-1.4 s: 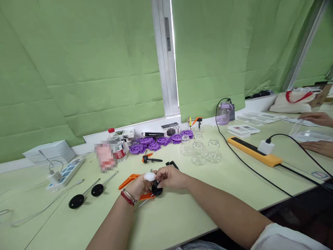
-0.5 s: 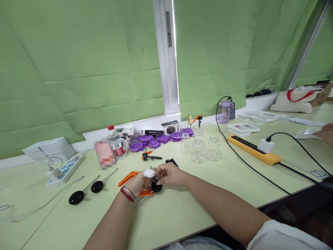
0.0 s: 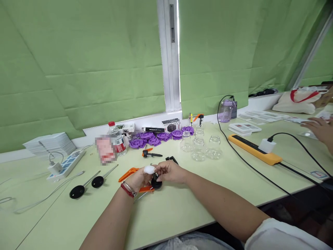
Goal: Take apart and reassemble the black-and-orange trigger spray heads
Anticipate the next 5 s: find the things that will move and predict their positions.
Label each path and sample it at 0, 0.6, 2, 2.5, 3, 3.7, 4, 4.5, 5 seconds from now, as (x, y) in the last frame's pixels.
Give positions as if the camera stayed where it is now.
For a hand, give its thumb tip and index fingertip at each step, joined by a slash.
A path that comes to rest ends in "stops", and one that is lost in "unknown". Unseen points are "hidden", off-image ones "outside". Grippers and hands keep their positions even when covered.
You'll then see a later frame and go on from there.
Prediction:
black-and-orange trigger spray head: (155, 183) (155, 183) (155, 183) (155, 184) (155, 183) (155, 169) (152, 158) (149, 158) (148, 164)
left hand: (155, 171)/(153, 178) (155, 170)/(156, 178) (155, 168)/(162, 173) (154, 169)/(159, 175) (154, 165)/(163, 171) (141, 156)/(157, 156) (154, 170)/(148, 148) (154, 162)/(145, 149) (152, 160)/(150, 157)
right hand: (157, 183)/(157, 175) (157, 182)/(158, 175) (159, 177)/(157, 176) (158, 180)/(157, 178) (158, 177)/(155, 176) (158, 166)/(159, 166) (158, 167)/(157, 179) (157, 169)/(162, 174) (159, 171)/(162, 176)

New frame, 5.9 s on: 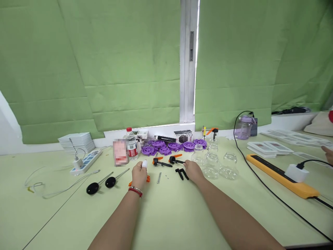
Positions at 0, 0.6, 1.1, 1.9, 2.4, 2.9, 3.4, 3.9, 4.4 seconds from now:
black spray head cap with metal stem: (111, 182) (111, 182) (111, 182) (111, 182) (112, 184) (113, 181) (144, 196) (147, 196) (145, 199)
orange trigger lever: (147, 180) (147, 180) (147, 180) (147, 180) (147, 180) (147, 180) (147, 180) (147, 180) (131, 184)
left hand: (147, 162)/(145, 169) (151, 164)/(148, 171) (143, 163)/(143, 168) (128, 171)/(126, 169) (128, 177)/(130, 178) (126, 170)/(130, 169) (161, 194)/(163, 199) (150, 201)/(152, 198) (153, 202)/(150, 200)
right hand: (185, 163)/(185, 167) (190, 168)/(187, 166) (190, 168)/(187, 165) (189, 168)/(187, 166) (189, 168)/(187, 167) (189, 169)/(187, 167) (185, 165)/(182, 160) (151, 179)/(152, 178) (150, 180)/(150, 179)

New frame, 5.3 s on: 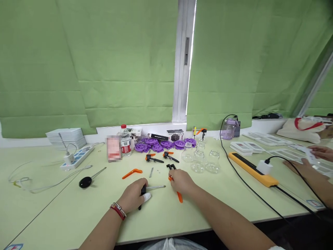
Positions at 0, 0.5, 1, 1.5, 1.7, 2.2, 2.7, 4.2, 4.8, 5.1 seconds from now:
black spray head cap with metal stem: (144, 190) (139, 189) (148, 187) (152, 163) (149, 159) (151, 165) (155, 168) (145, 161) (146, 163) (149, 164)
orange trigger lever: (177, 192) (173, 184) (174, 179) (171, 165) (168, 155) (160, 163) (160, 165) (150, 158) (150, 159) (154, 160)
small metal pin: (152, 172) (152, 172) (152, 172) (152, 172) (152, 172) (152, 172) (152, 172) (152, 172) (149, 186) (155, 178)
left hand: (148, 195)/(147, 189) (145, 194)/(144, 186) (153, 191)/(150, 189) (159, 169)/(155, 162) (156, 163)/(152, 158) (159, 168)/(155, 162) (163, 176)/(160, 162) (143, 154)/(145, 160) (144, 154)/(146, 159) (148, 156)/(149, 161)
right hand: (176, 181)/(171, 180) (178, 193)/(181, 192) (182, 188)/(182, 191) (175, 170)/(178, 173) (169, 162)/(172, 162) (163, 170)/(164, 169) (164, 172)/(162, 169) (156, 182)/(150, 177) (156, 190)/(151, 190) (147, 211)/(142, 211)

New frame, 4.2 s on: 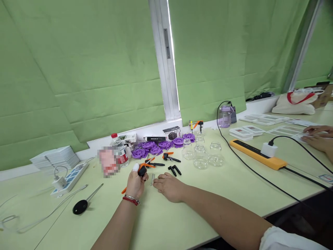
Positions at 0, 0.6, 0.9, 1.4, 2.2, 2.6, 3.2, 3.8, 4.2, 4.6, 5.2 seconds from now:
black spray head cap with metal stem: (142, 171) (143, 172) (147, 173) (164, 183) (165, 184) (164, 185) (164, 187) (165, 186) (163, 183) (162, 182) (162, 192)
orange trigger lever: (148, 166) (148, 166) (152, 167) (164, 179) (164, 179) (163, 180) (163, 184) (172, 184) hidden hidden hidden
small metal pin: (153, 179) (152, 197) (157, 187) (164, 170) (163, 172) (162, 173) (164, 173) (165, 173) hidden hidden hidden
left hand: (139, 163)/(142, 168) (140, 163)/(143, 168) (145, 164)/(148, 169) (163, 170)/(166, 178) (162, 171)/(167, 180) (162, 170)/(166, 181) (165, 174)/(167, 181) (163, 172)/(167, 181) (159, 170)/(165, 179) (158, 171)/(167, 175) (167, 182)/(164, 191)
right hand: (159, 191)/(152, 186) (160, 200)/(154, 201) (153, 228)/(148, 230) (166, 168)/(163, 161) (164, 171)/(162, 169) (163, 173)/(163, 171) (163, 176)/(162, 176) (164, 172)/(165, 170) (163, 178)/(160, 178) (164, 185)/(157, 181) (161, 191)/(150, 180)

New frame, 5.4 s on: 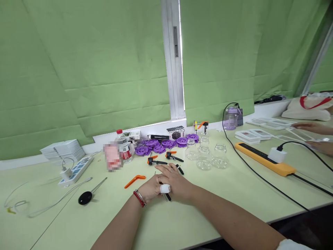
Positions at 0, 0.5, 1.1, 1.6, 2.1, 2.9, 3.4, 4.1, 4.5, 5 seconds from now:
black spray head cap with metal stem: (163, 189) (149, 169) (148, 169) (151, 170) (153, 170) (154, 169) (156, 165) (158, 163) (159, 163) (160, 165)
black nozzle tube: (180, 169) (180, 169) (177, 164) (165, 174) (167, 174) (166, 174) (165, 173) (168, 177) (170, 180) (171, 182)
left hand: (173, 188)/(169, 191) (156, 164)/(153, 166) (155, 164)/(153, 166) (159, 167)/(157, 166) (162, 175)/(158, 168) (162, 171)/(153, 162) (170, 178)/(155, 156) (169, 184)/(158, 155) (169, 187)/(157, 156) (171, 188)/(161, 157)
right hand: (162, 189)/(157, 184) (180, 164)/(180, 162) (178, 166)/(174, 164) (169, 177)/(164, 175) (169, 176)/(164, 174) (166, 178)/(159, 175) (164, 176)/(161, 172) (166, 177)/(161, 173) stops

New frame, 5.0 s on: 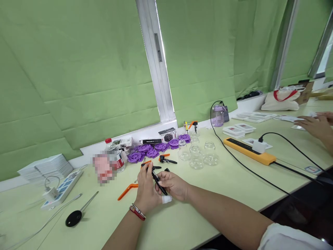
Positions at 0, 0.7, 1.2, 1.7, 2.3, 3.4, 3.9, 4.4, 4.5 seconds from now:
black spray head cap with metal stem: (152, 171) (152, 172) (151, 173) (149, 182) (154, 196) stops
orange trigger lever: hidden hidden hidden (140, 194) (143, 204) stops
black nozzle tube: (162, 187) (161, 189) (158, 187) (146, 182) (151, 190) stops
left hand: (165, 193)/(153, 162) (167, 194)/(156, 164) (162, 191)/(152, 163) (148, 180)/(150, 168) (151, 181)/(160, 179) (154, 182)/(162, 183) (154, 183)/(161, 184) (154, 183)/(161, 187) (154, 182)/(161, 187)
right hand: (158, 184)/(156, 180) (158, 184)/(154, 176) (157, 180)/(154, 176) (165, 175)/(161, 176) (165, 188)/(164, 190) (156, 187)/(153, 189) (156, 190)/(154, 191) (155, 192)/(156, 190) (155, 193)/(156, 190)

